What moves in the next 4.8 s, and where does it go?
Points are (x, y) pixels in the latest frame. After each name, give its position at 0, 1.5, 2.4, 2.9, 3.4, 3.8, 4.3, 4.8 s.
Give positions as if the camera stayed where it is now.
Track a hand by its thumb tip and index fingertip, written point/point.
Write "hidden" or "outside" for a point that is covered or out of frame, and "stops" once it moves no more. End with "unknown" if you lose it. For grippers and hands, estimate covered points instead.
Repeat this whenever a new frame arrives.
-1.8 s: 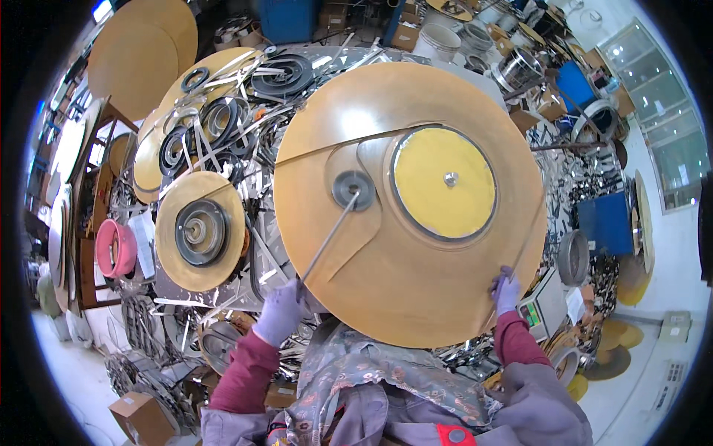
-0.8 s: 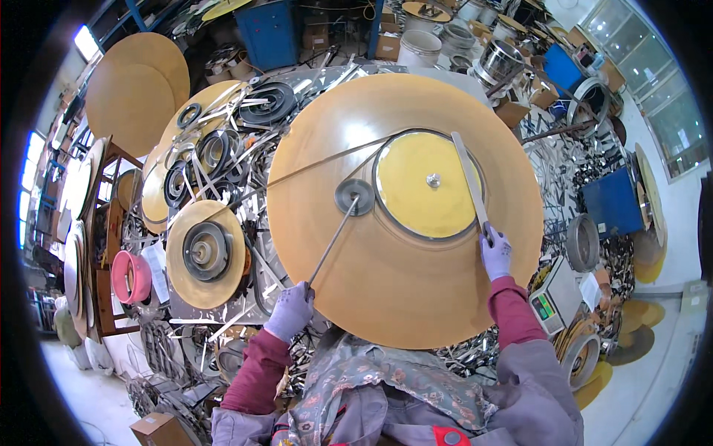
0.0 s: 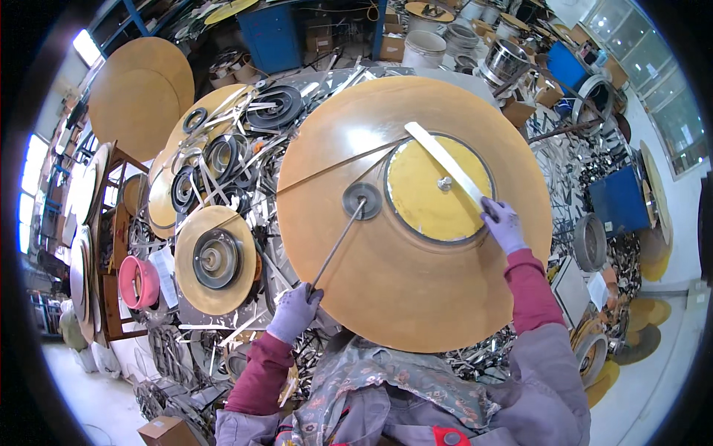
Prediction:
metal rod with round roller head: (340, 241) (350, 246) (352, 258) (354, 262) (357, 267) stops
flat silver metal bar: (448, 164) (420, 172) stops
left hand: (319, 294)/(311, 296) (336, 297)/(331, 304) (330, 305)/(325, 310) (331, 311)/(325, 314) (333, 314)/(329, 315) stops
right hand: (484, 215)/(486, 200) (445, 221)/(452, 208) stops

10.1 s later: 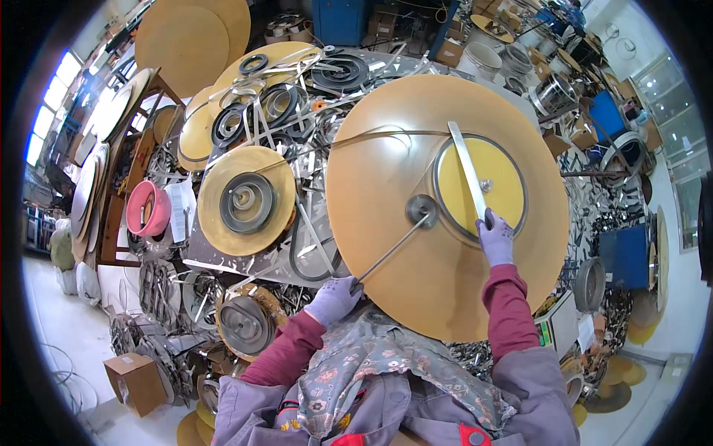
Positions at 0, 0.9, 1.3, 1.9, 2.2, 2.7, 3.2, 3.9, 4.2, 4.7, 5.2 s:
metal rod with round roller head: (397, 246) (400, 252) (396, 246) (398, 237) (399, 244) (403, 248) (403, 246) (403, 239) (399, 242) (391, 225) (378, 237)
flat silver metal bar: (469, 171) (468, 170) (469, 171) (471, 177) (464, 178) (464, 176) (412, 170) (393, 143) (533, 143) (546, 290) (460, 263)
long thin metal strip: hidden hidden hidden hidden hidden hidden hidden (306, 135) (427, 136) (478, 128) (421, 158)
left hand: (362, 288)/(356, 288) (365, 292)/(359, 293) (363, 287)/(356, 289) (368, 283)/(359, 288) (368, 288)/(360, 292) (377, 288)/(368, 294) (379, 287)/(371, 292) (375, 287)/(367, 290) (366, 289)/(358, 293) (357, 269)/(349, 274) (344, 282)/(337, 282)
right hand: (479, 222)/(489, 212) (478, 221)/(488, 211) (479, 223)/(488, 214) (484, 229)/(491, 219) (483, 233)/(490, 222) (490, 230)/(495, 216) (406, 172)/(405, 161) (359, 105)/(354, 104) (547, 176)/(551, 174) (551, 340)/(545, 344) (483, 327)/(480, 315)

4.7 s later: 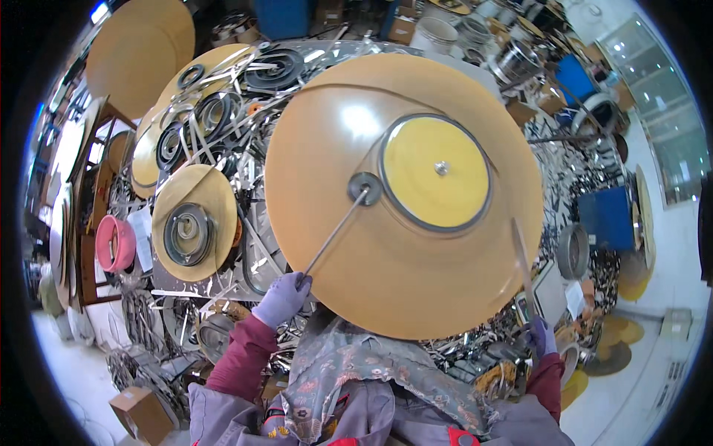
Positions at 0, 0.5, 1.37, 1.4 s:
metal rod with round roller head: (339, 227) (327, 241) (349, 242) (349, 242)
flat silver metal bar: (524, 268) (421, 257) (417, 152) (418, 153)
long thin metal strip: (429, 105) (362, 149) hidden hidden
left hand: (309, 279)/(304, 285) (300, 294)/(295, 293) (323, 292)/(318, 296) (323, 292)/(318, 296)
right hand: (536, 320)/(529, 324) (454, 323)/(451, 308) (441, 205)/(443, 192) (442, 206)/(444, 193)

